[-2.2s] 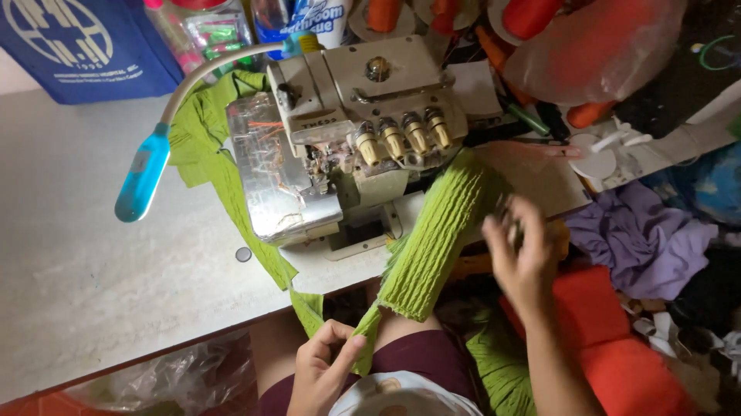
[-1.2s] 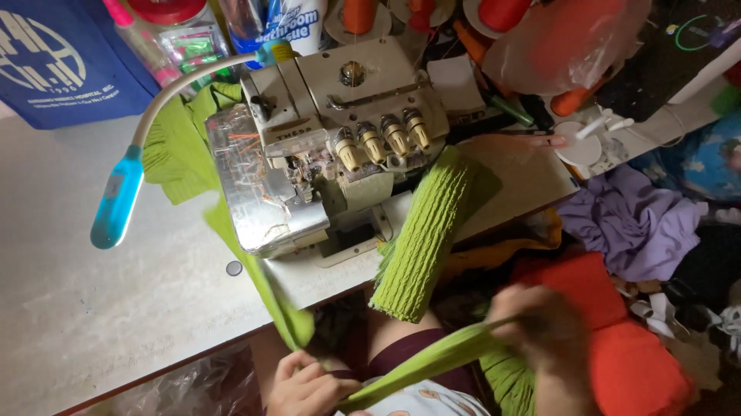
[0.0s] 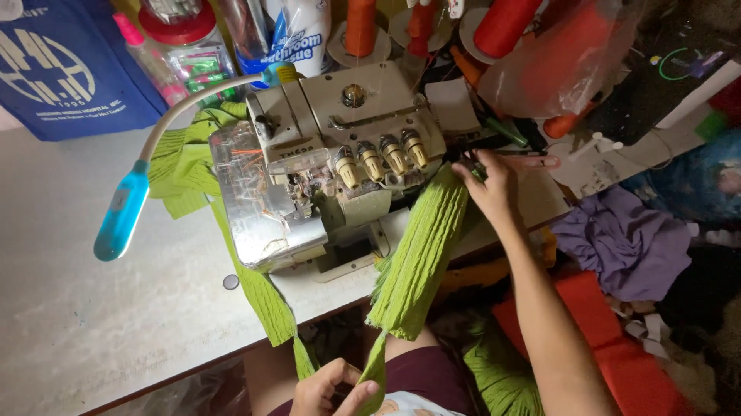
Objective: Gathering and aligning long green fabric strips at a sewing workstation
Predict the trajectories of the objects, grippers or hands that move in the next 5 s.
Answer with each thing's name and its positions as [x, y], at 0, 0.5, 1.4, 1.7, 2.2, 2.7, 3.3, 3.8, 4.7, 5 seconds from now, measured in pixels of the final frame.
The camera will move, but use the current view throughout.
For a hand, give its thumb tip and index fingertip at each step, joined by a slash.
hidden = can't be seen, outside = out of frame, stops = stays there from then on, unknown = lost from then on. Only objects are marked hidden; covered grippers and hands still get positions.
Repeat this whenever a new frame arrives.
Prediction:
dark thread snips: [475, 169] [404, 336] [599, 227] [487, 173] [607, 185] hidden hidden [400, 333] [461, 203] [477, 169]
green fabric strip: [370, 376] [375, 381] [488, 320] [427, 254] [496, 296] [460, 253] [422, 249] [422, 249] hidden hidden
green fabric strip: hidden hidden hidden hidden [347, 353] [356, 360] [366, 368] [372, 373] [461, 255] [422, 257]
green fabric strip: hidden hidden hidden [241, 302] [241, 302] [241, 302] [241, 302] [241, 302] [303, 370] [355, 375]
right hand: [456, 170]/[469, 162] [399, 345]/[407, 326] [553, 230]/[568, 223] [463, 182]/[474, 188] [562, 201]/[579, 179] [503, 162]/[512, 170] [439, 297]/[450, 270] [401, 347]/[400, 322] [506, 173]/[520, 179] [452, 174]/[478, 168]

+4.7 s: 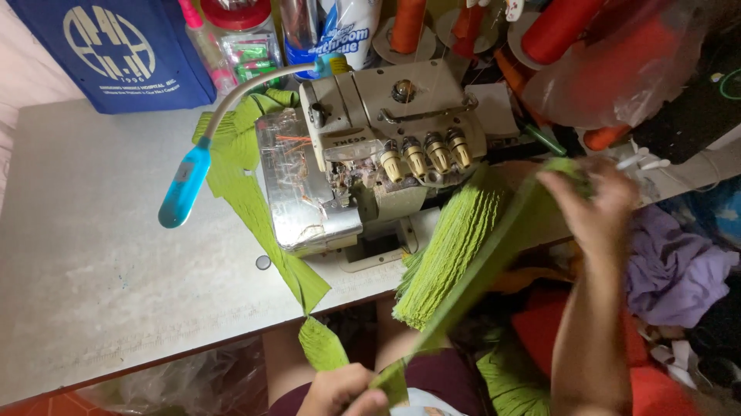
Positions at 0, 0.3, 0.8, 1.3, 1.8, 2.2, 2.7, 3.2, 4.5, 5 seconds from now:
dark thread snips: [497, 205] [515, 172] [428, 329] [454, 366] [621, 225] [531, 179] [428, 336] [475, 361] [425, 327] [470, 358]
green fabric strip: [492, 257] [450, 256] [452, 249] [452, 249] [452, 249] hidden hidden hidden hidden hidden
green fabric strip: [330, 352] [378, 363] [400, 370] [425, 371] [499, 293] [457, 252] [454, 250] [454, 250] hidden hidden
green fabric strip: [284, 257] [284, 257] [284, 257] [284, 257] [322, 342] [393, 362] [404, 361] [412, 381] [454, 247] [454, 247]
green fabric strip: hidden hidden hidden hidden [293, 258] [293, 258] [293, 258] [293, 258] [406, 352] [419, 365]
left hand: [388, 392]/[383, 400] [375, 350]/[381, 360] [403, 362]/[400, 368] [427, 388]/[407, 389] [377, 407]/[368, 407] [397, 357]/[398, 343] [402, 353]/[400, 354] [430, 387]/[424, 379] [399, 358]/[405, 352] [425, 383]/[401, 372]
right hand: [548, 178]/[562, 185] [489, 175]/[517, 171] [430, 337]/[434, 315] [442, 397]/[421, 341] [578, 203]/[584, 209] [506, 177]/[517, 169] [420, 339]/[437, 327] [442, 372]/[450, 370] [424, 336]/[432, 315] [444, 362]/[451, 363]

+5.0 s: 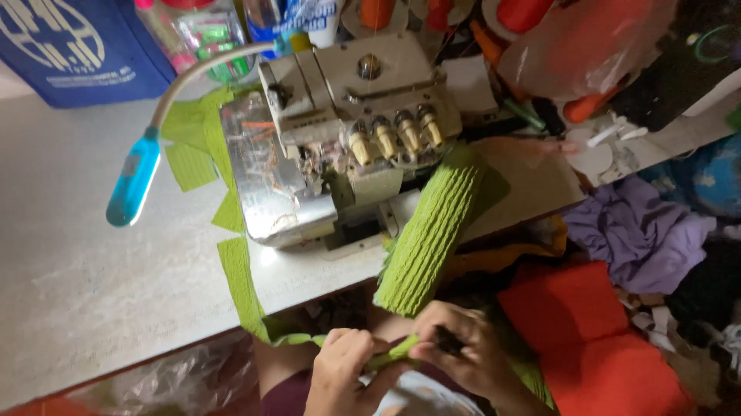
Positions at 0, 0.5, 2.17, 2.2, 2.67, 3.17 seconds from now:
dark thread snips: [447, 340] [564, 152] hidden hidden [513, 172] [394, 309]
green fabric strip: [394, 350] [466, 242] [426, 234] [426, 234] hidden hidden
green fabric strip: [241, 289] [312, 350] [541, 294] [519, 280] [428, 234] [428, 234]
green fabric strip: hidden hidden [300, 351] [301, 351] [361, 349] [376, 357]
left hand: [405, 367]/[382, 358] [359, 381]/[360, 395] [339, 385]/[349, 398] [351, 387]/[350, 401] [363, 327]/[366, 336] [382, 341]/[382, 344]
right hand: [421, 346]/[430, 345] [533, 147]/[541, 142] [629, 209]/[663, 225] [597, 192]/[623, 201] [489, 171]/[516, 148] [393, 316]/[401, 302]

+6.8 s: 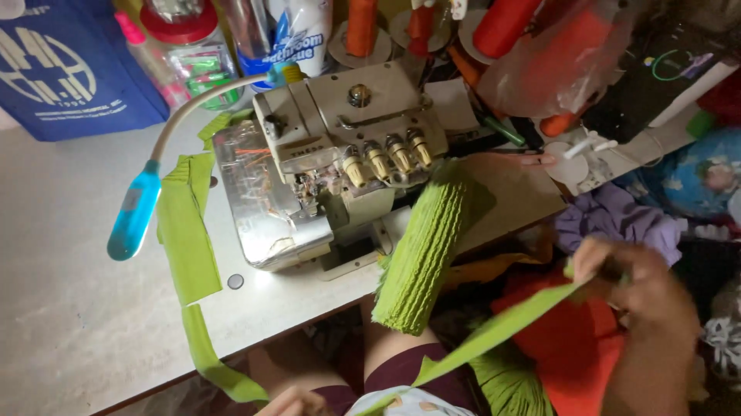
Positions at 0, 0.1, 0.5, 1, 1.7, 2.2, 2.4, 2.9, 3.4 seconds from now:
dark thread snips: [617, 275] [610, 238] [516, 165] [481, 157] [413, 337] hidden hidden hidden hidden
green fabric strip: [500, 328] [505, 303] [451, 262] [428, 252] [424, 250] [424, 250] [424, 250] hidden hidden
green fabric strip: hidden [365, 402] [400, 398] [359, 381] [388, 388] [488, 363] [473, 278] [424, 255] [424, 255]
green fabric strip: [208, 361] [208, 361] [208, 361] [208, 361] [208, 361] [254, 352] [309, 390] [371, 384] [394, 372]
right hand: [573, 294]/[571, 287] [578, 265]/[580, 252] [482, 185]/[489, 171] [462, 163]/[472, 154] [417, 350]/[417, 325] [619, 291]/[613, 297] [533, 182]/[547, 181] [444, 287]/[450, 271] [404, 347]/[417, 331]

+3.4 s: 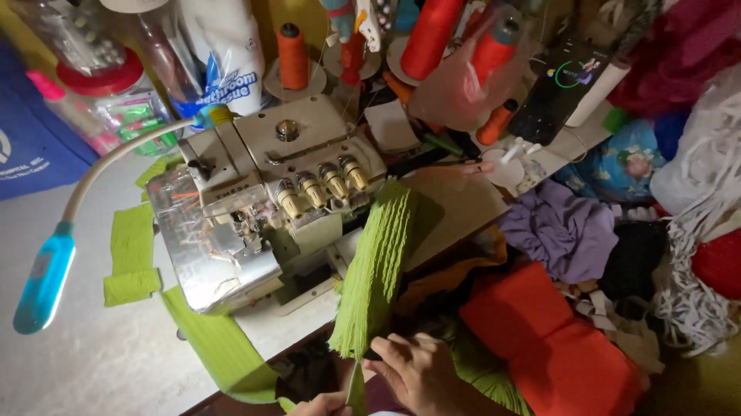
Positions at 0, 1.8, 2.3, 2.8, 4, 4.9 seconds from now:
dark thread snips: hidden [419, 357] [520, 202] [433, 159] [366, 355] hidden
green fabric strip: [355, 391] [383, 373] [432, 309] [377, 261] [372, 263] hidden
green fabric strip: hidden hidden hidden [333, 391] [341, 396] [383, 261]
green fabric strip: hidden [180, 340] [180, 340] [180, 340] [180, 340] [327, 402]
left hand: [348, 405]/[354, 398] outside/[366, 349] unknown
right hand: [361, 364]/[372, 346] [387, 382]/[390, 377] [472, 214]/[491, 212] [409, 161]/[413, 169] [360, 364]/[366, 341] [405, 191]/[417, 181]

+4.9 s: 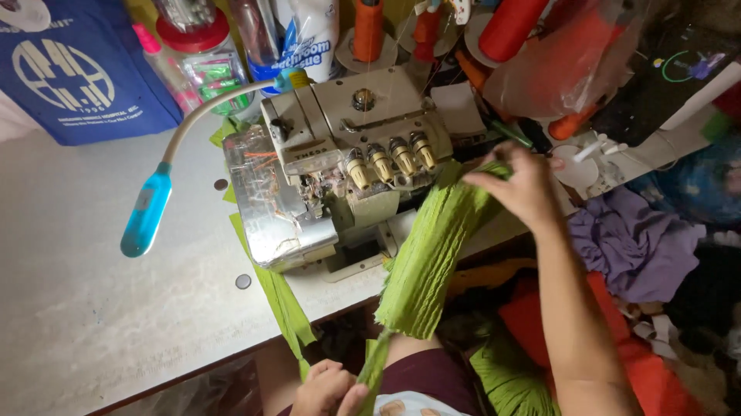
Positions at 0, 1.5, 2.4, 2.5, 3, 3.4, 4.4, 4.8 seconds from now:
dark thread snips: hidden hidden [511, 189] [506, 237] [399, 336] [401, 338] [405, 344] [421, 352]
green fabric strip: [370, 376] [489, 339] [426, 251] [426, 251] [426, 251] [426, 251] hidden hidden
green fabric strip: [284, 306] hidden [366, 365] [371, 364] [376, 376] [456, 390] [423, 254] [423, 254]
green fabric strip: hidden hidden [275, 299] [275, 299] [275, 299] [288, 336] [379, 371] [385, 370]
right hand: [470, 180]/[485, 171] [576, 253]/[594, 250] [480, 185]/[510, 159] [485, 245]/[495, 222] [399, 349]/[400, 326] [522, 348]/[514, 343] [405, 356]/[413, 333] [415, 383]/[411, 333]

